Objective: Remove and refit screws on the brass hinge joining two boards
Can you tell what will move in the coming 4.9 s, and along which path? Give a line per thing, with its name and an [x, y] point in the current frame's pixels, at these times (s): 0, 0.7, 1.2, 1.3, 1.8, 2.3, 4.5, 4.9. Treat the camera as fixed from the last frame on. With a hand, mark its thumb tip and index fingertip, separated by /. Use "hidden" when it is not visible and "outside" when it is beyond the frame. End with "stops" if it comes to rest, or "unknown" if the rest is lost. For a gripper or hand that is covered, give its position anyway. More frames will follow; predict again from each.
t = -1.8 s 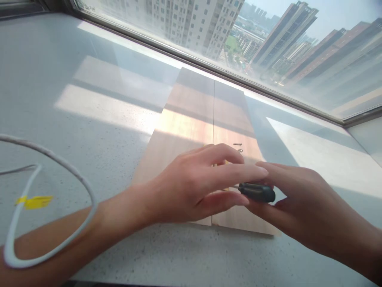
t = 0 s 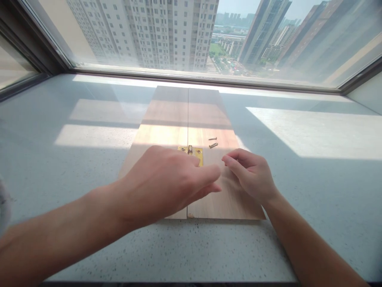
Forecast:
left hand: [212, 180]/[193, 182] [219, 179]/[184, 182] [204, 182]/[203, 181] [205, 183]/[203, 180] [210, 167]/[191, 173] [193, 182]/[185, 186] [202, 178]/[193, 179] [209, 172]/[190, 170]
right hand: [224, 157]/[226, 165] [227, 156]/[228, 165] [226, 158]/[226, 165] [227, 159]/[222, 154] [248, 149]/[241, 134] [238, 150]/[234, 141] [237, 154]/[238, 148] [237, 154]/[239, 148]

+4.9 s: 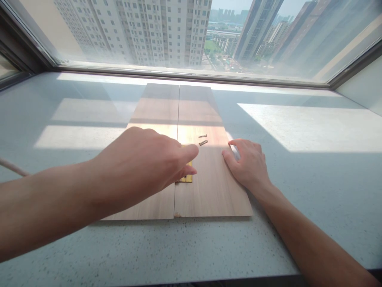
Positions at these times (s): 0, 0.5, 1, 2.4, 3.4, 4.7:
black-handled screwdriver: hidden hidden hidden [187, 175] [135, 137] [158, 132]
left hand: [192, 170]/[172, 168] [187, 182]/[170, 179] [176, 174]/[175, 181] [196, 177]/[180, 176] [138, 126]/[135, 132] [166, 135]/[162, 127]
right hand: [227, 151]/[229, 145] [226, 152]/[229, 144] [226, 152]/[229, 144] [185, 174]/[191, 181] [183, 171]/[193, 183] [214, 145]/[212, 146]

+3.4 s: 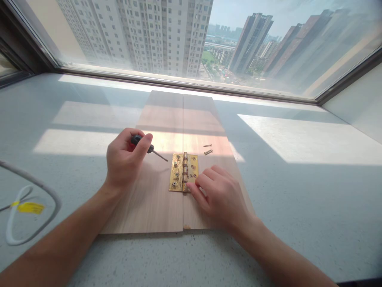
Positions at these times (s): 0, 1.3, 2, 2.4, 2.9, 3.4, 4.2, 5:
black-handled screwdriver: [147, 147] [171, 144] [174, 148] [174, 148] [174, 152] [176, 147] stops
left hand: [151, 136]/[147, 142] [178, 147]/[175, 139] [176, 152]/[175, 148] [180, 155]/[175, 149] [177, 155]/[182, 154] [178, 152]/[181, 150] [176, 153]/[181, 151] [176, 153]/[172, 148]
right hand: [192, 182]/[202, 194] [219, 155]/[218, 156] [221, 155]/[219, 158] stops

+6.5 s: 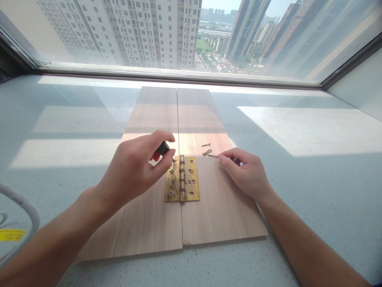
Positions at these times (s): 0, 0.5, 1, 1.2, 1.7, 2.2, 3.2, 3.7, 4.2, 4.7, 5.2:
black-handled screwdriver: [164, 149] [160, 157] [165, 153] [167, 152] [168, 152] [167, 148] [167, 145] [164, 143] [171, 142] [170, 146] [170, 141]
left hand: [171, 151]/[171, 151] [164, 163]/[167, 158] [174, 159]/[168, 156] [177, 157]/[167, 156] [169, 159]/[175, 156] [173, 155]/[168, 155] [176, 148]/[157, 160] [166, 157]/[158, 152] [169, 151]/[166, 159] [173, 155]/[172, 155] [171, 152]/[159, 159]
right hand: [221, 156]/[220, 160] [221, 157]/[220, 161] [222, 157]/[220, 161] [220, 157]/[219, 161] [221, 158]/[220, 162] [222, 158]/[220, 162] [182, 135]/[213, 159] [169, 149]/[187, 161] [166, 147]/[190, 156] [176, 151]/[175, 157] [161, 139]/[187, 153]

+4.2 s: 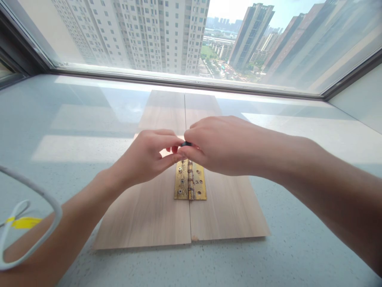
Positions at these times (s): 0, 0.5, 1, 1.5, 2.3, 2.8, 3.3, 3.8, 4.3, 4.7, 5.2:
left hand: [184, 152]/[180, 159] [186, 156]/[184, 156] [183, 154]/[173, 159] [185, 155]/[180, 161] [183, 151]/[170, 161] [185, 153]/[181, 159] [183, 156]/[189, 159] [182, 158]/[182, 162] [185, 156]/[179, 161] [186, 159]/[179, 167] [183, 157]/[178, 165]
right hand: [182, 149]/[203, 158] [190, 152]/[188, 157] [177, 141]/[201, 155] [183, 151]/[202, 158] [183, 147]/[202, 156] [179, 145]/[198, 156] [185, 146]/[199, 159] [181, 149]/[190, 160] [182, 150]/[191, 155] [186, 152]/[193, 157] [174, 144]/[188, 148]

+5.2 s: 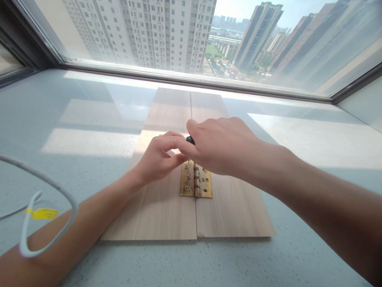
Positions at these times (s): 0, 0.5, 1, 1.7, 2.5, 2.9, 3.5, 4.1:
left hand: [192, 154]/[186, 161] [193, 153]/[194, 157] [191, 147]/[191, 146] [190, 145]/[189, 142] [190, 151]/[191, 154] [189, 149]/[183, 149] [193, 153]/[199, 151] [200, 153]/[194, 143]
right hand: [184, 140]/[197, 145] [147, 160]/[151, 115] [150, 153]/[154, 110] [152, 150]/[156, 105] [156, 146]/[160, 109] [160, 141]/[166, 109] [168, 122]/[177, 128] [155, 123]/[177, 135]

